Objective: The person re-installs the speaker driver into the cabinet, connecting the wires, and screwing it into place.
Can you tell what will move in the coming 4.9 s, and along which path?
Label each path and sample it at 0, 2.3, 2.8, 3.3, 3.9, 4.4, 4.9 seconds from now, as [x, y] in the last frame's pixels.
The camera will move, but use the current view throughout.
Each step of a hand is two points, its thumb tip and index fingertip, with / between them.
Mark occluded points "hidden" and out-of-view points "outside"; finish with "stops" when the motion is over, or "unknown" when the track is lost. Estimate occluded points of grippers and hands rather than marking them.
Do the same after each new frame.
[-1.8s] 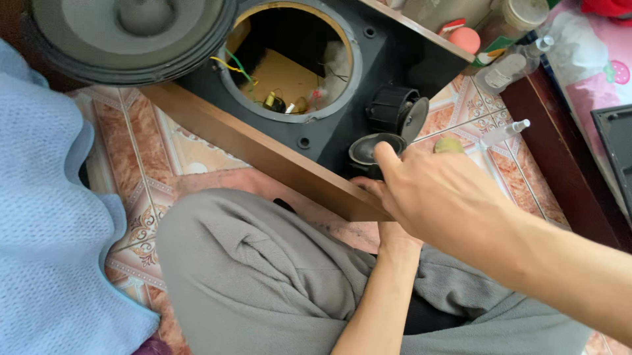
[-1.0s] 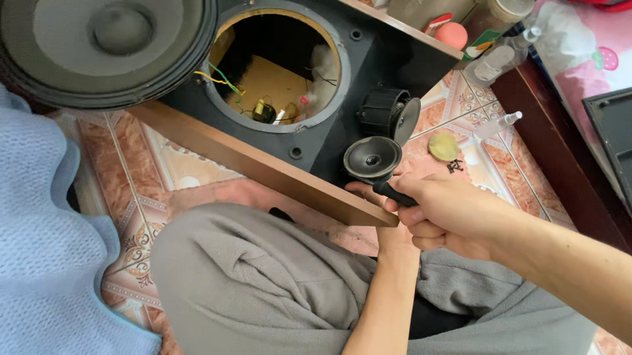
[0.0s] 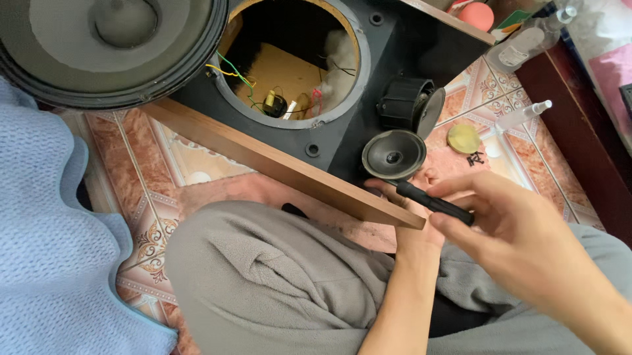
black-handled screwdriver: [427, 200] [413, 188] [419, 189] [427, 193] [414, 186] stops
left hand: [389, 178]/[422, 161] [360, 182]/[405, 166] [376, 183]/[382, 172] [401, 180]/[392, 163] [399, 180]/[384, 164] [418, 187]/[401, 168] [390, 189]/[392, 163]
right hand: [429, 219]/[421, 196] [425, 213]/[466, 227] [415, 213]/[471, 223] [411, 221]/[451, 201] [420, 237]/[435, 192] [423, 238]/[445, 191] [429, 236]/[430, 177]

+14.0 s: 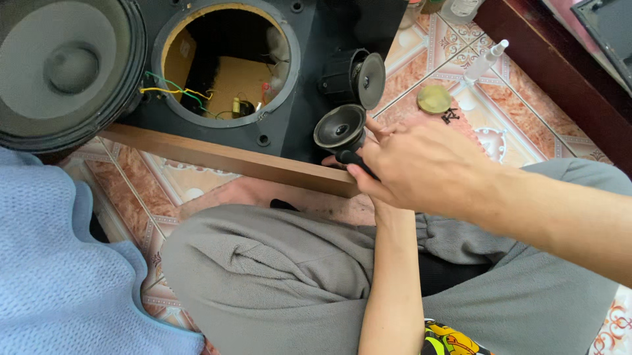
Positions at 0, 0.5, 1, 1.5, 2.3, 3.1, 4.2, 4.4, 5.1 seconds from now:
black-handled screwdriver: [355, 162] [345, 154] [343, 150] [348, 146] [348, 147] [345, 145] [346, 149] stops
left hand: [373, 151]/[357, 134] [347, 160]/[345, 139] [361, 158]/[350, 133] [351, 151]/[356, 116] [341, 147]/[349, 114] [343, 149]/[363, 133] [350, 151]/[373, 130] [347, 152]/[370, 131] [358, 147]/[370, 126]
right hand: [347, 175]/[381, 165] [348, 167]/[373, 159] [347, 144]/[371, 175] [344, 162]/[377, 163] [341, 160]/[378, 167] [345, 152]/[378, 167] [354, 148]/[368, 176] [345, 158]/[388, 169] [352, 150]/[381, 179]

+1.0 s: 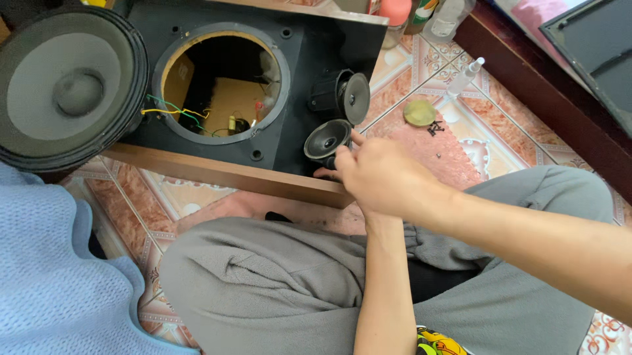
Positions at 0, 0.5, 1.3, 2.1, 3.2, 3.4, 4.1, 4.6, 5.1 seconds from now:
black-handled screwdriver: [333, 163] [337, 159] [337, 159] [334, 158] [336, 161] [336, 162] [336, 163] [379, 167] [461, 166]
left hand: [353, 170]/[342, 146] [342, 163]/[346, 130] [332, 160]/[339, 128] [334, 162]/[352, 146] [341, 163]/[362, 143] [338, 164]/[360, 143] [348, 159]/[358, 139] [349, 158]/[363, 136] [424, 191]/[437, 197]
right hand: [337, 156]/[361, 185] [333, 173]/[365, 174] [331, 172]/[366, 178] [334, 164]/[366, 178] [343, 161]/[357, 186] [335, 170]/[377, 180] [341, 162]/[370, 189] [342, 173]/[357, 146] [475, 172]/[470, 181]

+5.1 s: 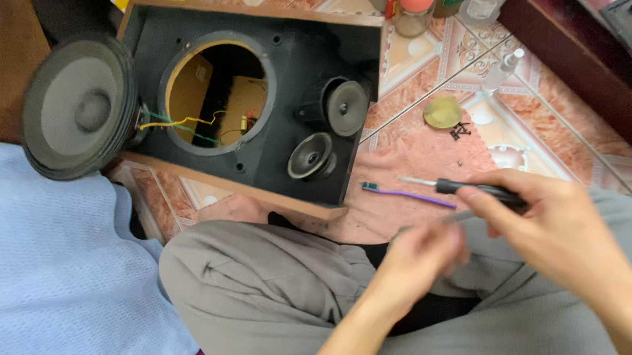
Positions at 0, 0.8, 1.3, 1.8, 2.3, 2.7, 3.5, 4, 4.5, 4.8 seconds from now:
black-handled screwdriver: [464, 188] [398, 144] [392, 151] [377, 144] [382, 147] [351, 145] [350, 144] [348, 140] [343, 150] [344, 152]
left hand: [413, 214]/[429, 222] [324, 194]/[320, 137] [318, 198]/[312, 141] [320, 196]/[315, 138] [321, 200]/[314, 139] [326, 199]/[320, 140] [313, 201]/[319, 146] [313, 202]/[321, 146] [317, 201]/[323, 147] [319, 200]/[323, 146]
right hand: [477, 197]/[474, 206] [402, 150]/[391, 140] [399, 161]/[385, 152] [387, 155]/[377, 143] [398, 155]/[390, 147] [366, 161]/[360, 144] [361, 155]/[358, 144] [370, 148]/[355, 141] [349, 162]/[364, 161] [361, 167]/[366, 162]

